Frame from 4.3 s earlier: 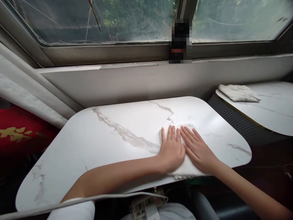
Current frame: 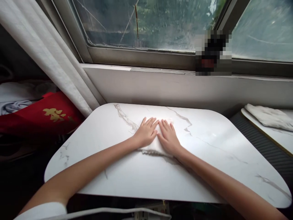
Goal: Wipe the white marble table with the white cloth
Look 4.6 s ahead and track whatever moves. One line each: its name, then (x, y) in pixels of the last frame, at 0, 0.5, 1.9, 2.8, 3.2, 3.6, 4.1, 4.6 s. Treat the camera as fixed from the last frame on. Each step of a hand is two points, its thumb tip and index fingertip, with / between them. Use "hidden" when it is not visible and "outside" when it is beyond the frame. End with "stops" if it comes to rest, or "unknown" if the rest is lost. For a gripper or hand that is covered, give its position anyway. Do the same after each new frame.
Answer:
white folded cloth: (157, 139) (134, 167) (103, 168) (104, 118) (76, 168) (92, 141) (124, 114) (121, 168)
left hand: (157, 129)/(159, 121) (133, 150)/(138, 137) (102, 153)/(109, 138) (104, 111)/(108, 105) (78, 153)/(87, 137) (92, 129)/(100, 121) (123, 107)/(126, 103) (119, 153)/(124, 137)
right hand: (159, 132)/(159, 121) (134, 158)/(136, 138) (100, 162)/(105, 141) (103, 114)/(108, 105) (72, 162)/(82, 140) (90, 133)/(98, 121) (123, 109)/(126, 102) (119, 160)/(119, 141)

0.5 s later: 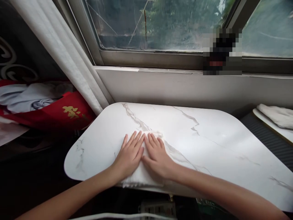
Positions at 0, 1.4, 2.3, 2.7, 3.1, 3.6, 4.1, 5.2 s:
white folded cloth: (143, 162) (114, 162) (113, 116) (90, 160) (103, 137) (131, 113) (131, 162) (166, 130)
left hand: (141, 146)/(145, 134) (113, 148)/(119, 135) (113, 109)/(117, 104) (91, 147)/(99, 133) (103, 125)/(110, 119) (130, 106)/(133, 103) (129, 148)/(133, 133) (166, 121)/(167, 114)
right hand: (143, 154)/(144, 135) (111, 156)/(115, 137) (112, 112)/(116, 104) (87, 154)/(95, 135) (101, 130)/(108, 118) (130, 108)/(133, 102) (129, 155)/(128, 137) (167, 124)/(166, 115)

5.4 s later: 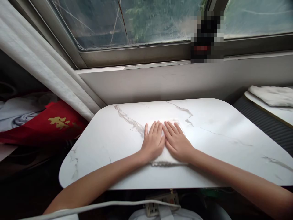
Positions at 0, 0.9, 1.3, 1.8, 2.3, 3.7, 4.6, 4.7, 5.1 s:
white folded cloth: (165, 146) (182, 109) (191, 126) (227, 165) (202, 113) (217, 129) (204, 161) (201, 173) (173, 133)
left hand: (164, 134)/(163, 123) (179, 102)/(179, 98) (189, 118)/(186, 110) (227, 156)/(219, 136) (202, 106)/(198, 100) (218, 123)/(214, 113) (205, 152)/(203, 135) (201, 165)/(201, 145) (173, 120)/(172, 113)
right hand: (165, 139)/(161, 125) (182, 104)/(179, 98) (190, 120)/(187, 111) (225, 155)/(221, 138) (202, 107)/(197, 100) (219, 124)/(214, 113) (203, 153)/(201, 134) (199, 166)/(200, 144) (174, 125)/(172, 114)

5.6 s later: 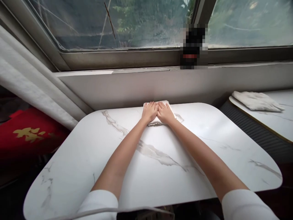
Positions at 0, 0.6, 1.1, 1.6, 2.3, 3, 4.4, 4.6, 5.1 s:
white folded cloth: (157, 114) (144, 186) (135, 119) (125, 143) (108, 133) (81, 149) (129, 140) (140, 174) (154, 132)
left hand: (156, 107)/(156, 104) (141, 170)/(146, 151) (133, 112)/(135, 107) (122, 132)/(126, 123) (107, 124)/(111, 117) (80, 138)/(88, 128) (127, 130)/(128, 121) (139, 159)/(140, 142) (152, 123)/(152, 115)
right hand: (157, 111)/(157, 104) (147, 183)/(143, 156) (135, 114)/(135, 107) (123, 136)/(125, 124) (107, 127)/(110, 117) (77, 143)/(87, 128) (129, 132)/(128, 122) (141, 163)/(137, 145) (155, 124)/(152, 116)

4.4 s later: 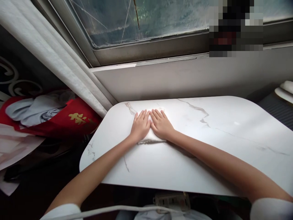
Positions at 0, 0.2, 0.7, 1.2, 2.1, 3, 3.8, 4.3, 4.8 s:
white folded cloth: (151, 129) (164, 160) (175, 124) (182, 110) (208, 125) (262, 163) (243, 110) (268, 133) (243, 160)
left hand: (149, 120)/(149, 112) (162, 146)/(163, 132) (173, 115)/(173, 107) (180, 104)/(180, 98) (207, 115)/(205, 108) (268, 154)/(247, 133) (247, 99)/(238, 96) (281, 124)/(258, 113) (258, 149)/(237, 132)
right hand: (151, 122)/(150, 112) (164, 151)/(160, 134) (176, 116)/(173, 108) (184, 105)/(182, 98) (210, 116)/(205, 108) (264, 155)/(255, 136) (243, 101)/(237, 96) (264, 127)/(258, 112) (241, 153)/(239, 134)

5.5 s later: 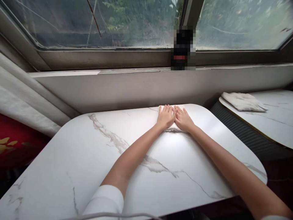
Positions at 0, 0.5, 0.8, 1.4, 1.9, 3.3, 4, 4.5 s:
white folded cloth: (174, 120) (172, 194) (162, 156) (152, 119) (147, 199) (102, 214) (99, 121) (59, 164)
left hand: (177, 111)/(172, 107) (180, 187)/(178, 159) (162, 144)/(159, 131) (151, 110)/(151, 106) (153, 193)/(152, 164) (107, 190)/(111, 165) (96, 114)/(101, 110) (57, 150)/(69, 137)
right hand: (173, 116)/(172, 108) (172, 191)/(168, 167) (158, 152)/(153, 134) (151, 115)/(150, 107) (145, 198)/(139, 171) (101, 201)/(101, 169) (94, 117)/(99, 108) (50, 158)/(64, 138)

